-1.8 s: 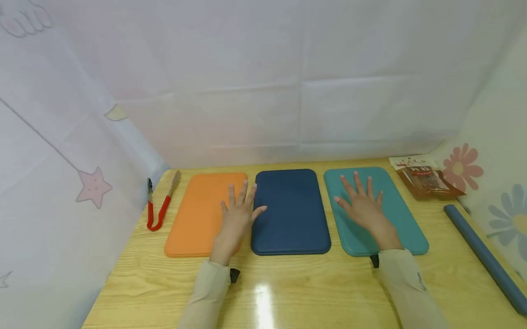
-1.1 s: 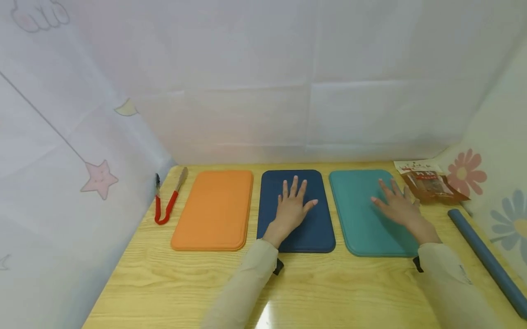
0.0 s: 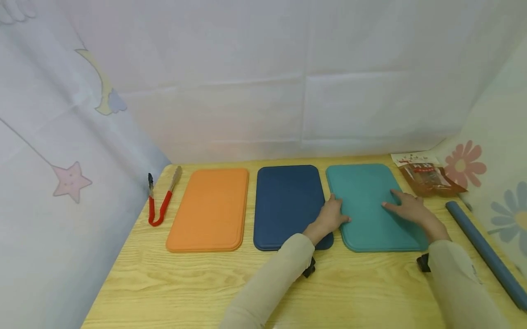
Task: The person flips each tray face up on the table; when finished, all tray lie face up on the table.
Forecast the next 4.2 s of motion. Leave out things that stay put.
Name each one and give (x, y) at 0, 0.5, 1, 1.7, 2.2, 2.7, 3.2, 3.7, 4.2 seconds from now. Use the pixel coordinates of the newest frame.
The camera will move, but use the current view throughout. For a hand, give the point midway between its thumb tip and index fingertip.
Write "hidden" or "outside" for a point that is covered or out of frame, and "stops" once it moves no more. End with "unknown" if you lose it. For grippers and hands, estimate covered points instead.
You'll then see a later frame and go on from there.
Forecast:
teal tray: (374, 207) (374, 206) (376, 208) (380, 201) (381, 197) (380, 196) (376, 194) (366, 188) (355, 181)
left hand: (340, 209) (340, 208) (340, 210) (341, 204) (344, 206) (359, 225) (362, 238) (364, 227) (353, 214)
right hand: (380, 196) (385, 195) (402, 193) (411, 175) (404, 166) (401, 162) (391, 159) (372, 155) (366, 187)

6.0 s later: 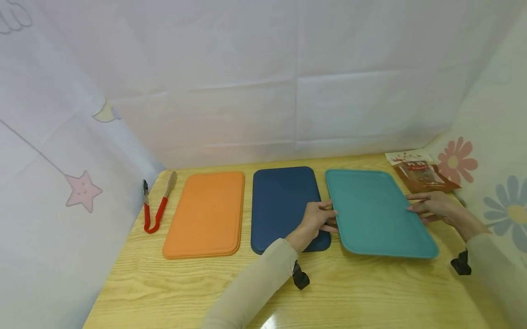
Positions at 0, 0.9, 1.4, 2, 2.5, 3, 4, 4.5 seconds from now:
dark blue tray: (288, 208) (288, 208) (288, 208) (288, 208) (289, 208) (288, 207) (290, 199) (286, 194)
left hand: (328, 207) (329, 217) (324, 207) (260, 205) (258, 205) (258, 205) (268, 239) (269, 237)

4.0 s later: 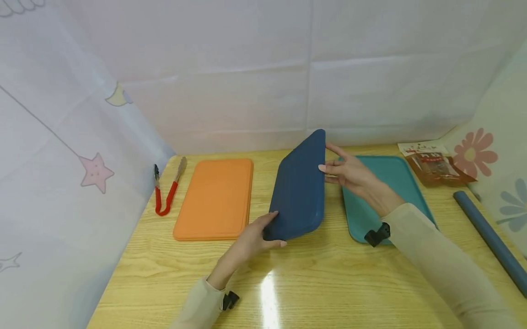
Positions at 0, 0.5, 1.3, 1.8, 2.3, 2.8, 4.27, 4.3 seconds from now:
dark blue tray: (299, 188) (295, 183) (286, 187) (280, 194) (292, 204) (296, 204) (300, 200) (300, 200)
left hand: (276, 226) (276, 225) (266, 206) (242, 201) (244, 190) (252, 198) (190, 200) (190, 201)
right hand: (316, 155) (300, 144) (292, 157) (307, 193) (316, 192) (321, 189) (242, 192) (240, 192)

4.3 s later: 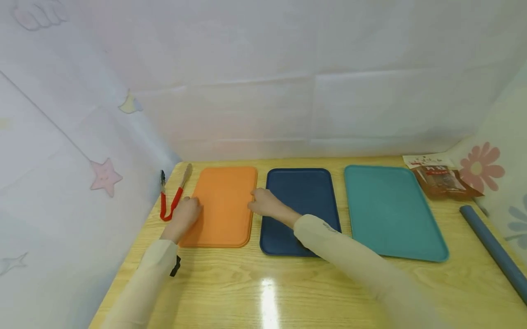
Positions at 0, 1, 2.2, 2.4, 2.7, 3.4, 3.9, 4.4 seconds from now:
orange tray: (221, 206) (223, 204) (229, 196) (228, 196) (229, 192) (222, 200) (211, 203) (204, 208)
left hand: (193, 206) (196, 202) (202, 240) (204, 237) (203, 230) (190, 223) (170, 222) (153, 221)
right hand: (243, 199) (242, 195) (235, 173) (234, 172) (232, 169) (230, 184) (234, 213) (238, 213)

